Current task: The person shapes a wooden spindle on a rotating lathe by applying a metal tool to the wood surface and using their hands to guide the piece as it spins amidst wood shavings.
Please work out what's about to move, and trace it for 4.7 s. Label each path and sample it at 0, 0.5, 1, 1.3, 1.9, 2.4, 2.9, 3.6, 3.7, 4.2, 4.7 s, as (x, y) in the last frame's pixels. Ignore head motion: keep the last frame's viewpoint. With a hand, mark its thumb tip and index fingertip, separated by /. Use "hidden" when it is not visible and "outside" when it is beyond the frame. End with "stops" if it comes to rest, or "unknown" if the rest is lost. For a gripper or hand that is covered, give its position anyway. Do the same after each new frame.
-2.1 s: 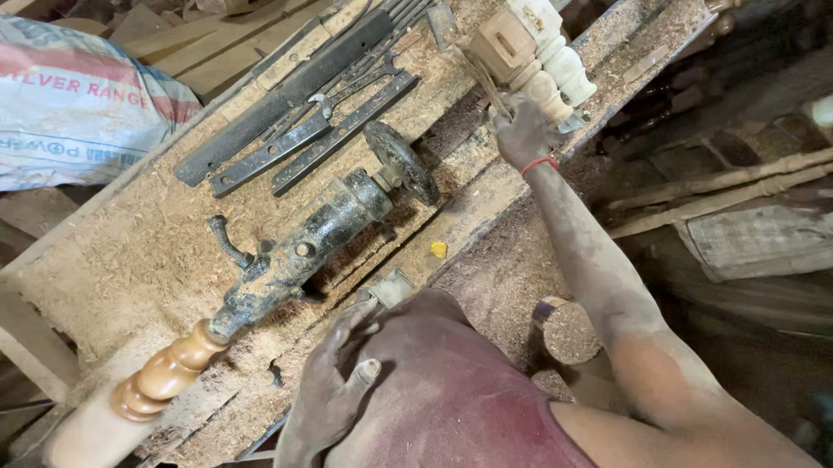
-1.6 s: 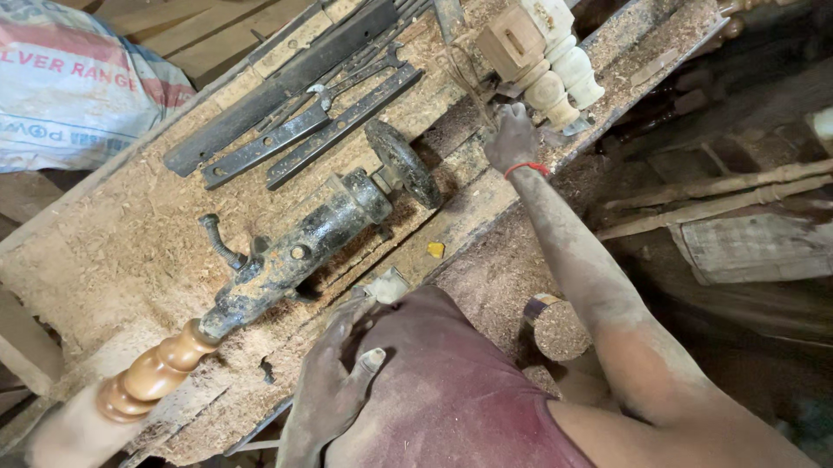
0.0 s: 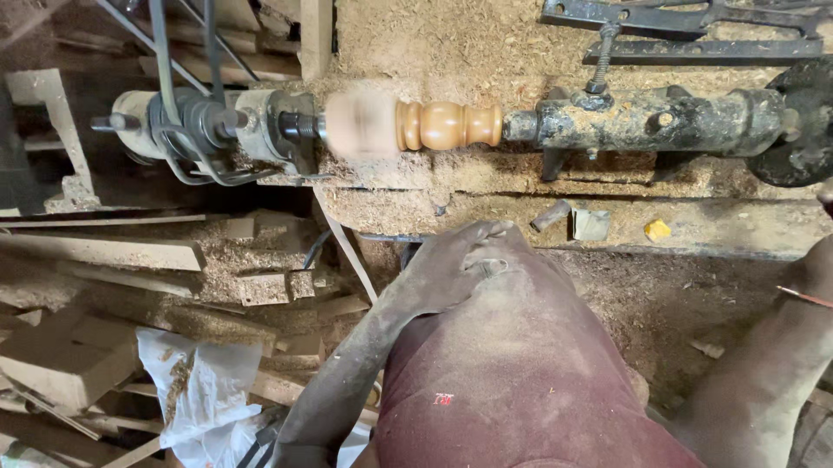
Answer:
turned wooden spindle: (413, 126) (404, 130) (408, 122) (409, 122) (415, 122) (416, 122) (424, 125) (425, 123) (425, 124) (433, 118) (418, 131)
left hand: (506, 271)/(503, 224) (489, 215)/(469, 135) (478, 188)/(466, 112) (485, 180)/(472, 108) (493, 172)/(488, 101) (497, 164)/(491, 96) (503, 165)/(501, 99) (495, 153)/(509, 97) (492, 150)/(511, 96) (507, 170)/(517, 104) (501, 200)/(500, 131)

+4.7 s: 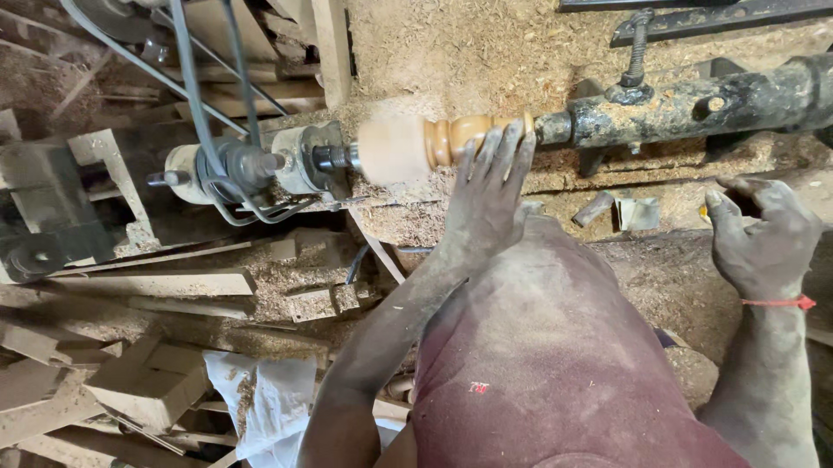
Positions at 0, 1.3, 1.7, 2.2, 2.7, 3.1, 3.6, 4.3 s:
turned wooden spindle: (444, 143) (459, 135) (456, 134) (453, 137) (454, 136) (458, 134) stops
left hand: (533, 206)/(528, 137) (513, 125)/(517, 111) (517, 130)/(523, 110) (505, 138)/(520, 96) (512, 153)/(495, 90) (520, 154)/(499, 90) (529, 142)/(512, 88) (514, 142)/(502, 95)
right hand: (717, 197)/(729, 189) (688, 205)/(698, 198) (676, 216)/(686, 209) (671, 215)/(680, 208) (672, 209)/(681, 199) (675, 203)/(688, 199) (701, 205)/(712, 193) (695, 196)/(706, 182)

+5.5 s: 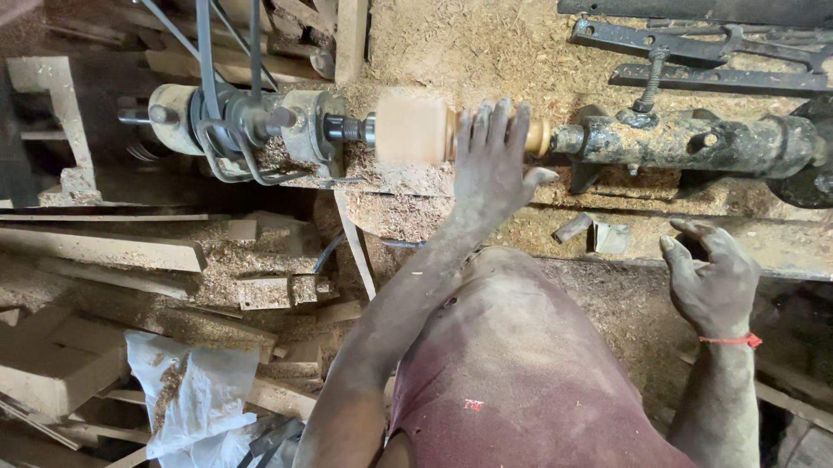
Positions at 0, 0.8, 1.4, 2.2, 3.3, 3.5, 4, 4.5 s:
left hand: (551, 178)/(523, 107) (547, 169)/(506, 99) (541, 171)/(497, 108) (542, 175)/(508, 110) (564, 179)/(534, 118) (563, 179)/(533, 119) (532, 180)/(521, 122) (537, 189)/(521, 122)

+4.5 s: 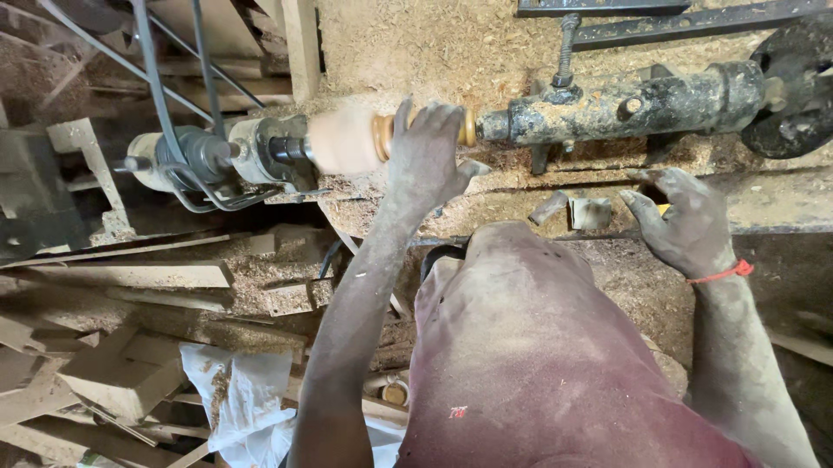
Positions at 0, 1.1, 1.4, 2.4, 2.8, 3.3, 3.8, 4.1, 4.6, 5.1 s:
turned wooden spindle: (391, 135) (389, 133) (385, 134) (399, 129) (405, 133) (413, 131) (428, 126) (446, 120) (437, 124) (436, 129)
bent metal lever with black handle: (328, 257) (328, 257) (328, 257) (328, 257) (328, 257) (328, 257) (324, 261) (319, 262) (339, 257) (353, 250)
left hand: (484, 172)/(456, 108) (466, 164)/(473, 105) (466, 161)/(467, 105) (469, 133)/(462, 97) (459, 239)/(454, 218) (360, 284)/(353, 275) (352, 291)/(344, 297) (339, 284)/(335, 284) (345, 275)/(330, 270) (363, 266)/(344, 258)
right hand: (628, 194)/(638, 183) (637, 189)/(648, 177) (641, 191)/(649, 181) (640, 178)/(655, 163) (633, 163)/(645, 145) (447, 166)/(447, 108) (432, 160)/(425, 106) (453, 158)/(452, 102) (445, 161)/(456, 137) (441, 162)/(456, 120)

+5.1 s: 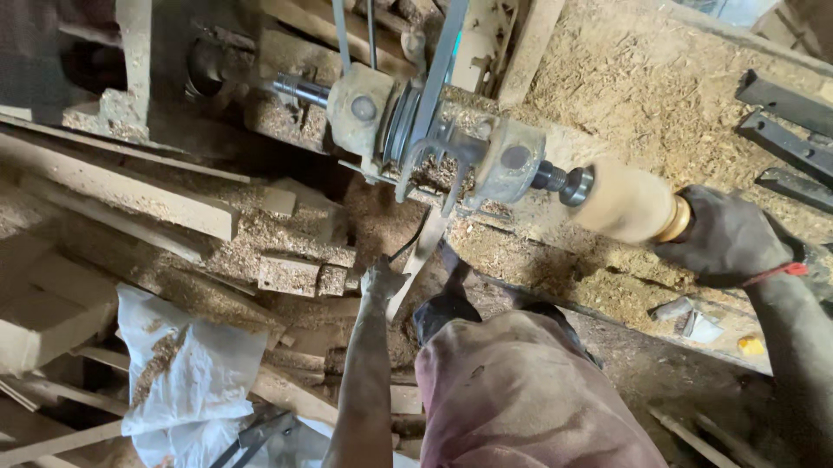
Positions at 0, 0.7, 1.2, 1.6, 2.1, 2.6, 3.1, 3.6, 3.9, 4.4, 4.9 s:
turned wooden spindle: (668, 214) (659, 217) (660, 218) (673, 222) (666, 213) (666, 213) (632, 214) (645, 221) (645, 221) (639, 219) (632, 218)
bent metal lever with black handle: (401, 252) (399, 259) (395, 267) (406, 263) (371, 276) stops
left hand: (409, 276)/(383, 256) (400, 292)/(390, 272) (403, 291)/(380, 276) (421, 292)/(407, 267) (459, 297)/(462, 274) (600, 278)/(620, 233) (577, 233)/(615, 171) (584, 215)/(632, 190) (590, 215)/(633, 195) (583, 226)/(625, 190) (596, 221)/(614, 191)
right hand: (650, 247)/(681, 211) (650, 249)/(672, 211) (654, 245)/(678, 216) (660, 250)/(682, 213) (735, 270)/(777, 226) (794, 329)/(825, 324) (796, 367)/(819, 360) stops

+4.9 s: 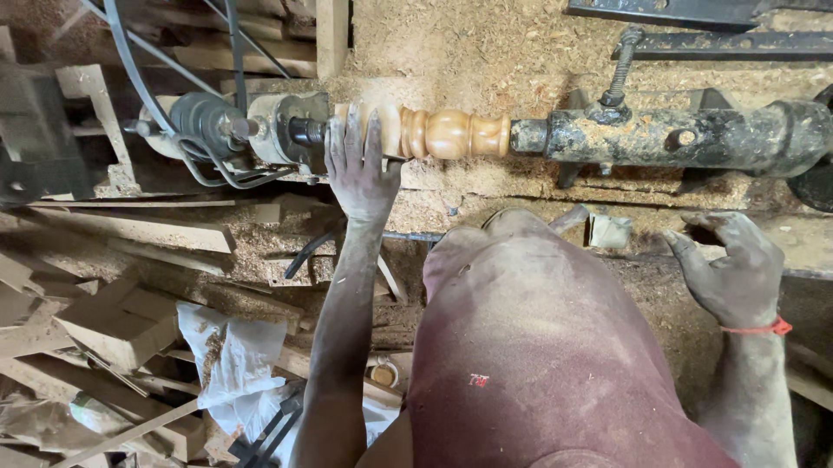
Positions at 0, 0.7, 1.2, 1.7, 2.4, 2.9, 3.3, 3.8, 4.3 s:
turned wooden spindle: (419, 134) (419, 132) (422, 131) (421, 131) (427, 129) (432, 121) (431, 123) (430, 128) (423, 133)
left hand: (400, 147)/(374, 115) (383, 141)/(371, 111) (384, 149)/(372, 115) (418, 163)/(370, 121) (418, 130)/(402, 108) (436, 140)/(402, 106) (448, 151)/(404, 107) (448, 158)/(406, 108) (446, 165)/(399, 108)
right hand: (674, 236)/(695, 229) (675, 219)/(694, 211) (669, 216)/(689, 207) (667, 213)/(688, 204) (675, 213)/(693, 203) (672, 200)/(692, 192) (668, 200)/(690, 194) (663, 208)/(687, 198) (669, 216)/(687, 207)

